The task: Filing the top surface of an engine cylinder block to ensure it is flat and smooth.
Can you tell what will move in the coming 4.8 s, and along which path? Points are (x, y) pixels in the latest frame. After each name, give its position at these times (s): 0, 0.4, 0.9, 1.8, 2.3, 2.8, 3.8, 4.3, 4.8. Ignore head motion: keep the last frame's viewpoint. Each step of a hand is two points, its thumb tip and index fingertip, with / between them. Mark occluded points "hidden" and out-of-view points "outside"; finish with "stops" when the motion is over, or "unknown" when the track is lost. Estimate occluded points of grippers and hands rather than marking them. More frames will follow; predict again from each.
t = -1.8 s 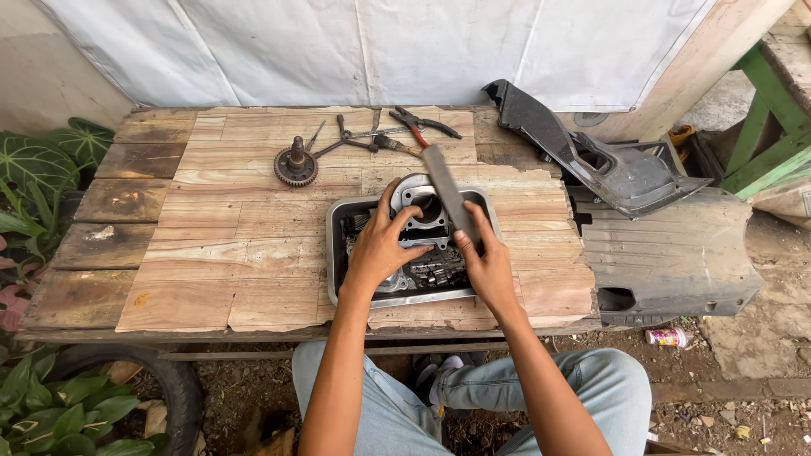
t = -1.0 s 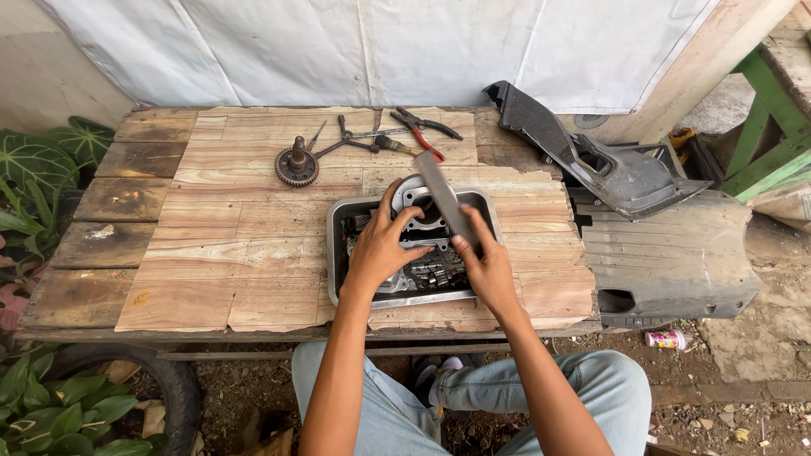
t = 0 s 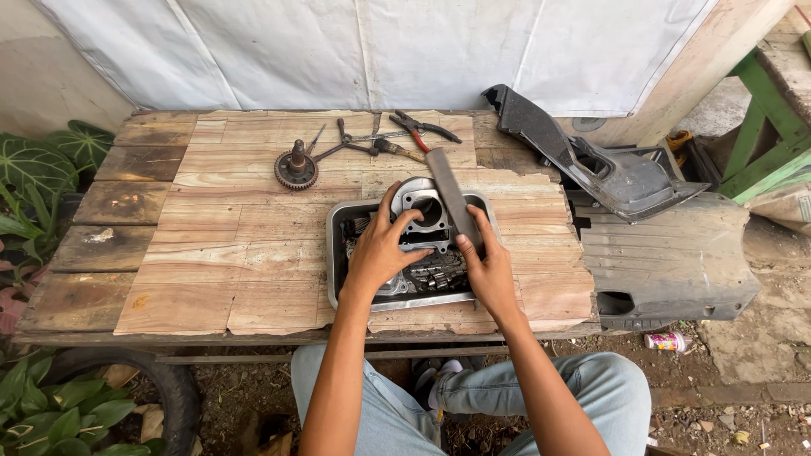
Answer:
flat grey file: (454, 200) (445, 205) (441, 206) (457, 197) (442, 207) (433, 212) (447, 206) (448, 204) (462, 195)
left hand: (429, 253)/(420, 217) (430, 251)/(420, 218) (429, 251)/(419, 218) (430, 249)/(405, 187) (431, 251)/(394, 180) stops
right hand: (456, 238)/(466, 205) (450, 237)/(457, 206) (449, 243)/(455, 209) (459, 237)/(470, 205) (448, 240)/(454, 208) (444, 248)/(448, 214) (450, 238)/(457, 204) (453, 239)/(459, 205) (465, 233)/(476, 201)

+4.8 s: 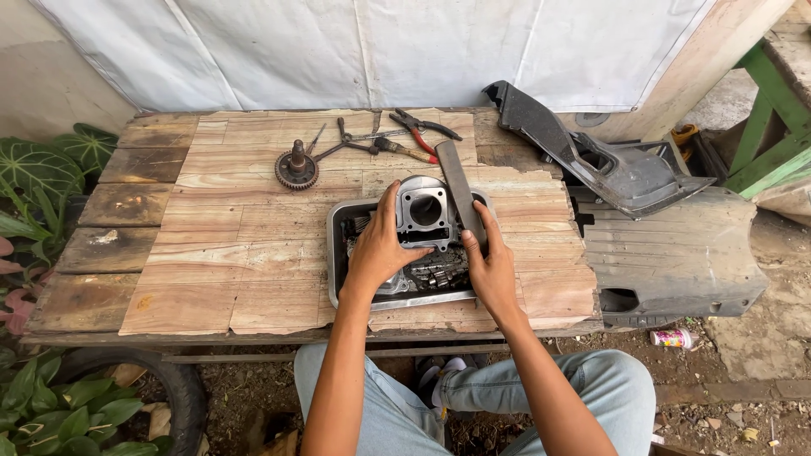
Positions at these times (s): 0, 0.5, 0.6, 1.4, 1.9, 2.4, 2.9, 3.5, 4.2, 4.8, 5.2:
flat grey file: (461, 194) (450, 201) (438, 208) (437, 208) (452, 198) (453, 196) (453, 197) (437, 209) (458, 197) (457, 196) (439, 205)
right hand: (464, 233)/(475, 200) (453, 233)/(461, 202) (448, 238)/(455, 205) (444, 242)/(448, 209) (456, 236)/(466, 202) (455, 232)/(463, 200) (456, 235)/(465, 203) (445, 243)/(449, 210) (460, 236)/(471, 203) (459, 235)/(470, 202) (448, 242)/(453, 208)

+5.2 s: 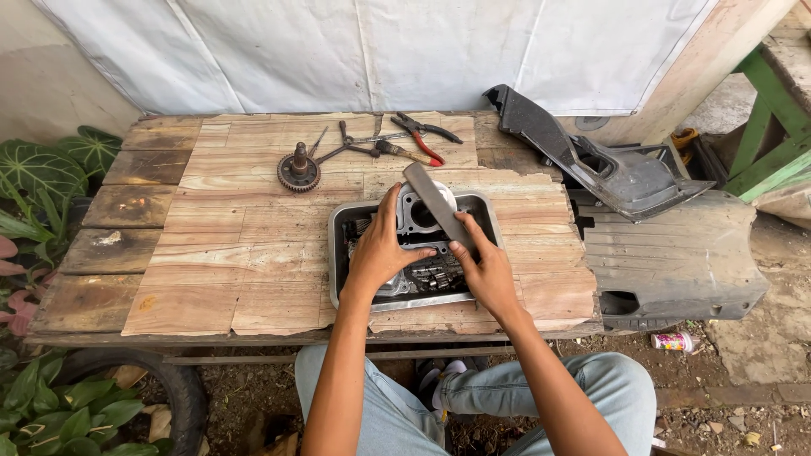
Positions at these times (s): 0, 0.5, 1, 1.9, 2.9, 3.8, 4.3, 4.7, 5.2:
flat grey file: (440, 208) (442, 208) (454, 198) (438, 211) (448, 201) (446, 202) (431, 200) (425, 187) (427, 204)
right hand: (448, 245)/(454, 211) (448, 243)/(453, 209) (456, 236)/(467, 204) (446, 245)/(451, 212) (454, 240)/(465, 205) (452, 238)/(462, 206) (446, 234)/(446, 201) (448, 218)/(443, 186) (445, 242)/(446, 215)

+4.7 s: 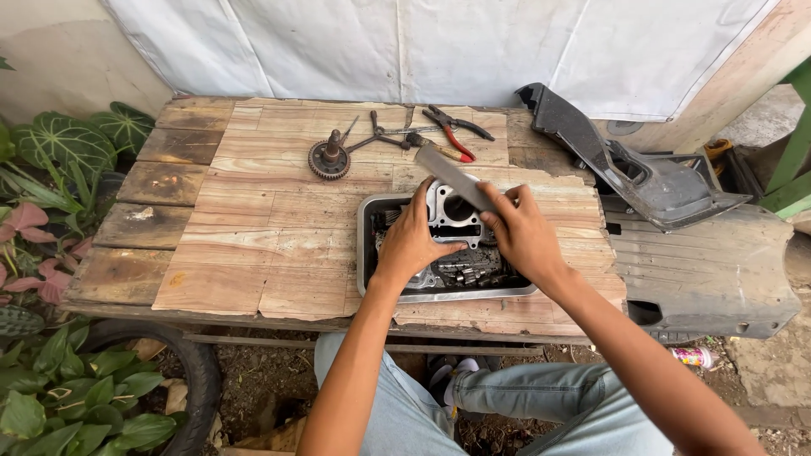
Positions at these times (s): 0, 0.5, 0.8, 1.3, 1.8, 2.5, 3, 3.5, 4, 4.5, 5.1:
flat grey file: (459, 181) (458, 198) (446, 195) (458, 198) (449, 197) (458, 169) (456, 176) (459, 192) (460, 188) (462, 193) (470, 183)
right hand: (480, 214)/(477, 180) (475, 238)/(477, 211) (467, 233)/(469, 206) (467, 239)/(477, 211) (462, 237)/(471, 208) (459, 211)/(474, 183) (460, 221)/(474, 192) (461, 237)/(476, 208) (461, 233)/(475, 206) (466, 238)/(478, 210) (477, 225)/(485, 197)

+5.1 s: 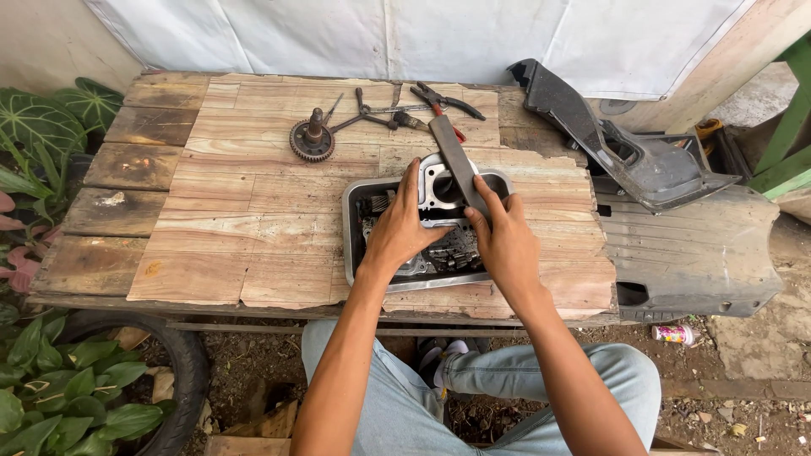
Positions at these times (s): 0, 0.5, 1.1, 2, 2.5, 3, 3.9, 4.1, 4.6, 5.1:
flat grey file: (460, 166) (470, 173) (462, 181) (466, 195) (469, 201) (464, 190) (463, 180) (456, 168) (455, 166) (463, 187)
left hand: (449, 230)/(414, 158) (454, 234)/(422, 161) (452, 234)/(447, 195) stops
right hand: (467, 210)/(475, 181) (472, 215)/(484, 185) (465, 225)/(477, 196) (470, 237)/(480, 209) (473, 244)/(485, 215) (467, 235)/(478, 205) (466, 223)/(476, 195) (460, 213)/(471, 183) (457, 208)/(469, 179) (464, 229)/(475, 200)

